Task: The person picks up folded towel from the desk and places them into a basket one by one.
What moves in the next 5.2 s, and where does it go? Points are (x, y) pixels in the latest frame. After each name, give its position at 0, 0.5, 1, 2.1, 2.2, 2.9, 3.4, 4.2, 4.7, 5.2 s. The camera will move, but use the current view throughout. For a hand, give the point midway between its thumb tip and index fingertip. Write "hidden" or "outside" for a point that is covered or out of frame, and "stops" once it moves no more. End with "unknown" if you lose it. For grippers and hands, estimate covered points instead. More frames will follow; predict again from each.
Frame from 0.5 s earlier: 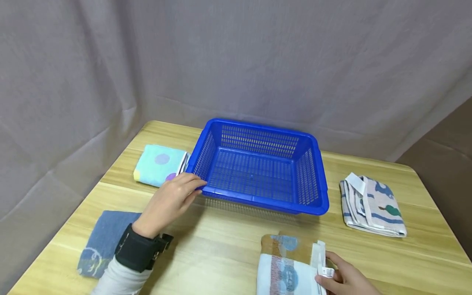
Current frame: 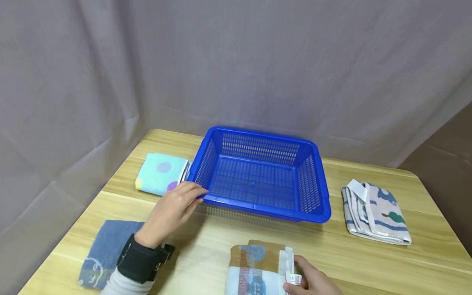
brown and white folded towel: (260, 274) (237, 275) (238, 274) (236, 276) (237, 277) (236, 277) (240, 283) (251, 273) (260, 254) (267, 233)
left hand: (214, 195) (214, 195) (216, 224) (219, 275) (219, 276) (220, 273) (222, 282) (229, 265) (234, 239) (245, 217)
right hand: (292, 269) (272, 269) (281, 273) (266, 289) stops

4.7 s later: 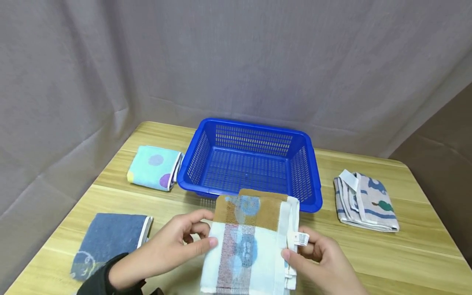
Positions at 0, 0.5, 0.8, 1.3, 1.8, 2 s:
brown and white folded towel: (252, 244) (259, 224) (260, 214) (256, 191) (255, 182) (255, 176)
left hand: (226, 231) (236, 209) (237, 197) (238, 172) (235, 165) (234, 164)
right hand: (292, 244) (298, 223) (296, 211) (288, 186) (285, 177) (284, 173)

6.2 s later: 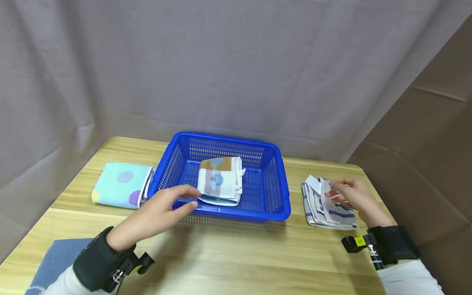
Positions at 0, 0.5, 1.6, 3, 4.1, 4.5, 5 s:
pale towel with blue stripes and tree pattern: (329, 203) (329, 203) (330, 205) (335, 239) (310, 272) (298, 279) (265, 280)

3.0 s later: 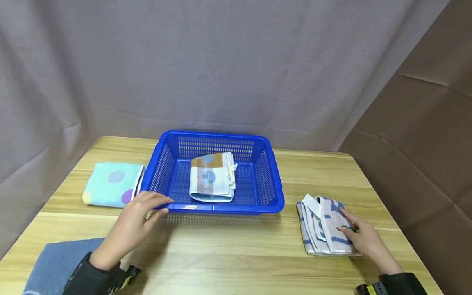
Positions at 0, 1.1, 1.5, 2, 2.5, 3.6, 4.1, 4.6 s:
pale towel with blue stripes and tree pattern: (327, 226) (306, 260) (296, 268) (264, 273) (233, 275) (206, 278) stops
left hand: (180, 204) (179, 204) (180, 204) (180, 204) (180, 204) (176, 204) (172, 240) (179, 275)
right hand: (347, 217) (328, 248) (317, 258) (290, 266) (260, 266) (248, 252) (258, 263) (250, 271)

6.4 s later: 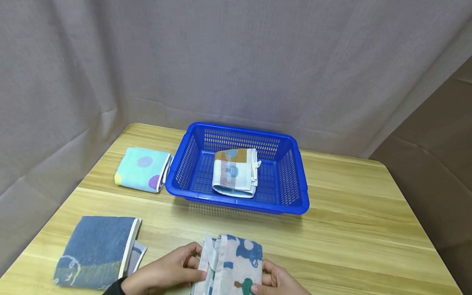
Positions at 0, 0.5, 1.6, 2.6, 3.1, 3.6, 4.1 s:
pale towel with blue stripes and tree pattern: (229, 271) (232, 269) (240, 269) (246, 250) (251, 230) (253, 204) (251, 186)
left hand: (215, 266) (223, 263) (226, 261) (228, 236) (230, 220) (227, 201) (226, 189)
right hand: (256, 276) (256, 265) (264, 269) (274, 236) (277, 219) (277, 200) (274, 182)

